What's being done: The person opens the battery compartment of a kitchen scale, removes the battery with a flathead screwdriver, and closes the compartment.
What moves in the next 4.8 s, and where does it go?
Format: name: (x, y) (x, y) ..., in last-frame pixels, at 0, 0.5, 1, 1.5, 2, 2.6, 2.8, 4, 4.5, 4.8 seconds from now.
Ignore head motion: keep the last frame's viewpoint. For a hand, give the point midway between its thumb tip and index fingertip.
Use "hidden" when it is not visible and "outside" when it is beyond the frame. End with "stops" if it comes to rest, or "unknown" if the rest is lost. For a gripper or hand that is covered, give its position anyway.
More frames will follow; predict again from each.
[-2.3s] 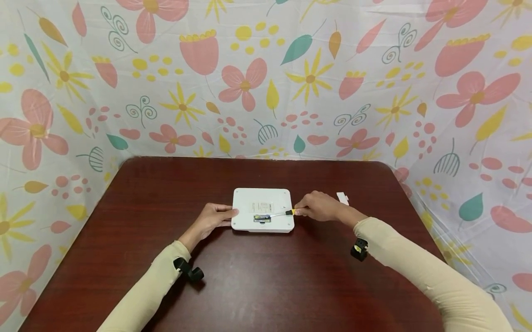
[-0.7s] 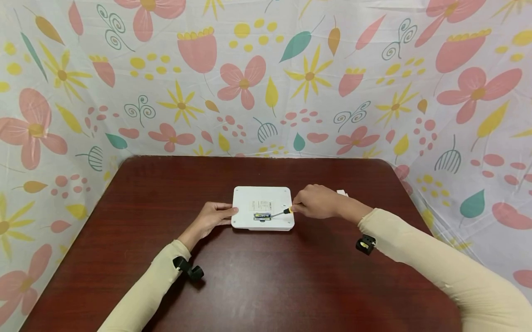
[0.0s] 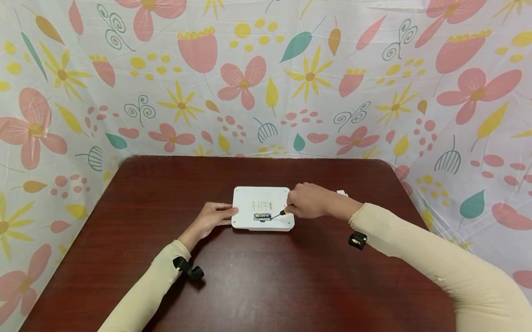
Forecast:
yellow-handled flathead screwdriver: (284, 212) (282, 212) (278, 213) (282, 212) (287, 211) (292, 212) (292, 212) (293, 214) (298, 206) (312, 193)
right hand: (301, 213) (298, 210) (292, 211) (298, 212) (304, 214) (302, 214) (302, 214) (303, 214) (309, 207) (323, 195)

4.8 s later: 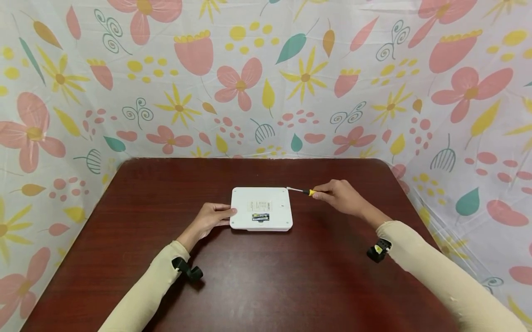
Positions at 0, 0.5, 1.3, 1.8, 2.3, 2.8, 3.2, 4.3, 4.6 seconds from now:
yellow-handled flathead screwdriver: (309, 193) (326, 187) (331, 197) stops
right hand: (320, 194) (337, 191) (341, 201) (342, 203) (343, 200) (329, 186) (293, 201) (276, 215) (277, 216)

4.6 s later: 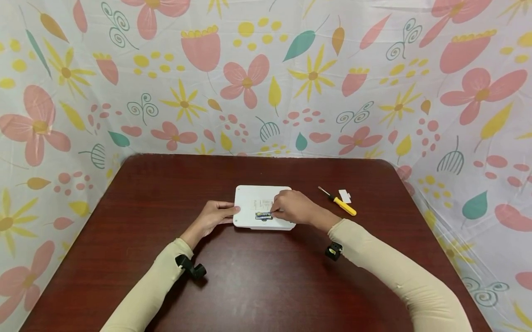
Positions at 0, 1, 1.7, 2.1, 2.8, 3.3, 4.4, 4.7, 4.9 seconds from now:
AAA battery with gold end: (264, 214) (264, 214) (264, 214) (265, 213) (287, 194) (317, 190) (319, 202) stops
right hand: (281, 216) (283, 215) (282, 215) (283, 214) (302, 198) (330, 194) (334, 204) stops

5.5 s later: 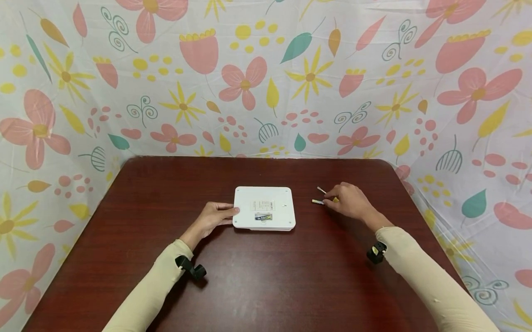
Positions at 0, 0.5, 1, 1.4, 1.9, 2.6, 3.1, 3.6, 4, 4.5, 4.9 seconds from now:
blue AAA battery: (263, 218) (263, 218) (263, 218) (262, 217) (261, 218) (261, 218) (260, 218) (261, 218) (262, 213) (289, 195) (309, 202)
right hand: (333, 200) (311, 197) (281, 207) (271, 216) (271, 219) (276, 214) (277, 214) (277, 215) (276, 216) (298, 199) (319, 204)

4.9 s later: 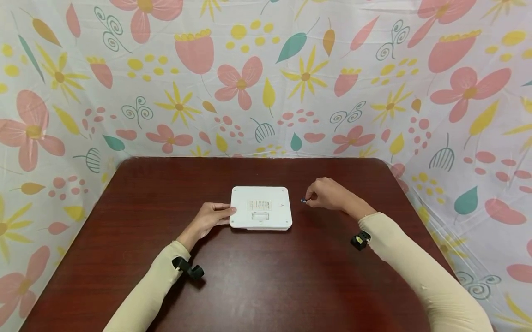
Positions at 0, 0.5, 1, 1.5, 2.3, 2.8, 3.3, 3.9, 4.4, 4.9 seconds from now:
blue AAA battery: (306, 201) (315, 206) stops
white plastic battery cover: (340, 195) (340, 195) (340, 195) (340, 195) (340, 195) (340, 195) (341, 195) (341, 195) (347, 186) (342, 179)
right hand: (316, 203) (324, 207) (325, 208) (326, 207) (339, 197) (355, 188) (353, 191) (353, 193) (358, 183) (354, 176)

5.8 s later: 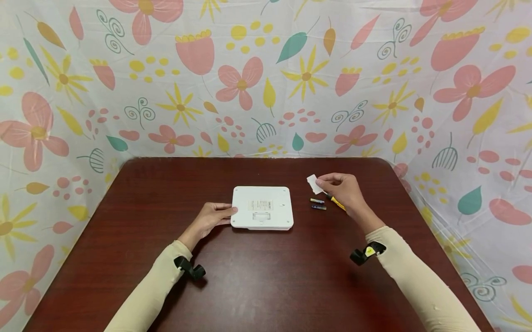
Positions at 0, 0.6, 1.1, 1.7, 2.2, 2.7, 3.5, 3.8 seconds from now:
white plastic battery cover: (315, 184) (282, 193) (265, 210) (261, 215) stops
right hand: (326, 182) (294, 196) (276, 211) (272, 219) stops

